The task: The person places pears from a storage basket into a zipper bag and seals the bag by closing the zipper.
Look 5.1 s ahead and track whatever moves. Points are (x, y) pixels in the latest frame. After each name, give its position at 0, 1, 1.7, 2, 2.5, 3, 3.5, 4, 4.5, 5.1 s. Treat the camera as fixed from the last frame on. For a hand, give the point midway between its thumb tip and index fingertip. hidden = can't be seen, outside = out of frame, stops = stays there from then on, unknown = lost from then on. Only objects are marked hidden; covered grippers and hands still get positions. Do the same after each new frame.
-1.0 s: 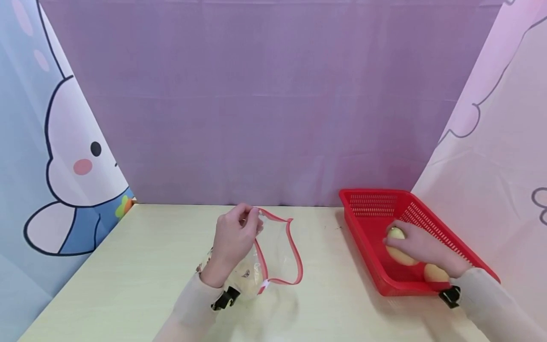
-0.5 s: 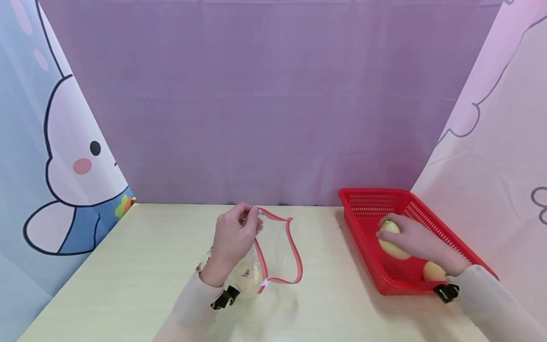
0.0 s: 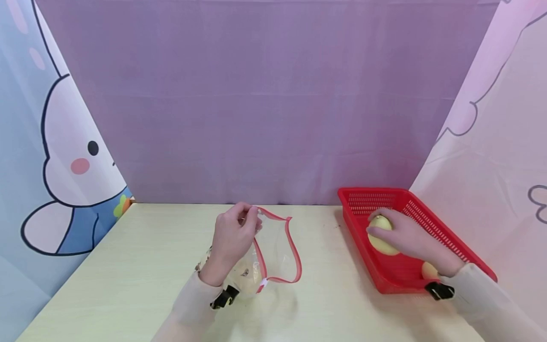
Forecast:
yellow pear: (384, 236) (358, 222) (339, 216) (328, 218) (305, 231) (286, 244) (277, 242) (270, 276) stops
right hand: (367, 229) (342, 214) (325, 207) (315, 211) (291, 224) (270, 238) (263, 239) (276, 237) (301, 233) (331, 222)

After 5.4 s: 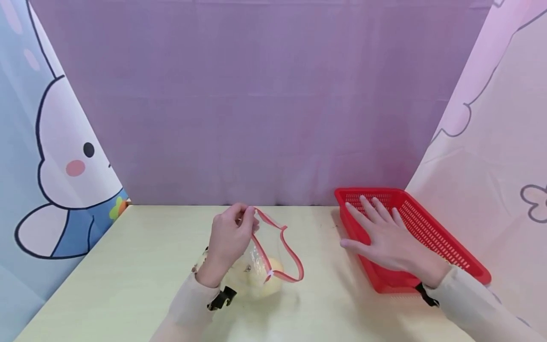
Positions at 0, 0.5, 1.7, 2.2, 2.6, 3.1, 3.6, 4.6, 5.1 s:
yellow pear: (435, 267) (435, 267) (435, 267) (429, 268) (425, 265) (414, 257) (402, 249) (382, 230) (366, 228)
right hand: (344, 224) (375, 224) (402, 246) (402, 260) (405, 267) (397, 255) (387, 246) (371, 221) (356, 219)

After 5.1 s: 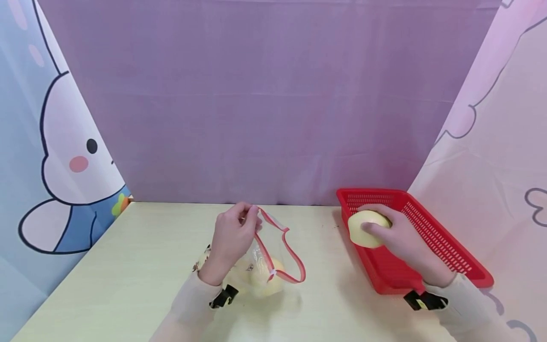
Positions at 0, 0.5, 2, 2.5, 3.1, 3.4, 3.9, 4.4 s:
yellow pear: (368, 229) (349, 233) (283, 242) (262, 250) stops
right hand: (358, 219) (336, 222) (274, 234) (278, 231) (276, 235) (280, 233) (274, 272) (275, 266)

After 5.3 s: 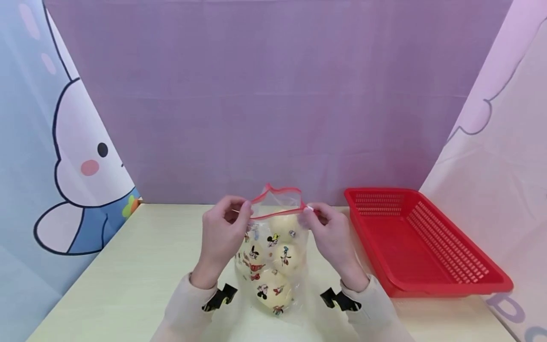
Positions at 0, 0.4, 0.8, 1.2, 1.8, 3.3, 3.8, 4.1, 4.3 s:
clear cartoon-print zipper bag with red seal: (272, 252) (274, 246) (275, 247) (276, 246) (283, 241) (283, 245) stops
left hand: (249, 205) (246, 203) (235, 195) (240, 185) (227, 192) (228, 197) (231, 196) (240, 190) (265, 188)
right hand: (302, 211) (307, 206) (308, 208) (309, 208) (335, 194) (339, 199) (336, 200) stops

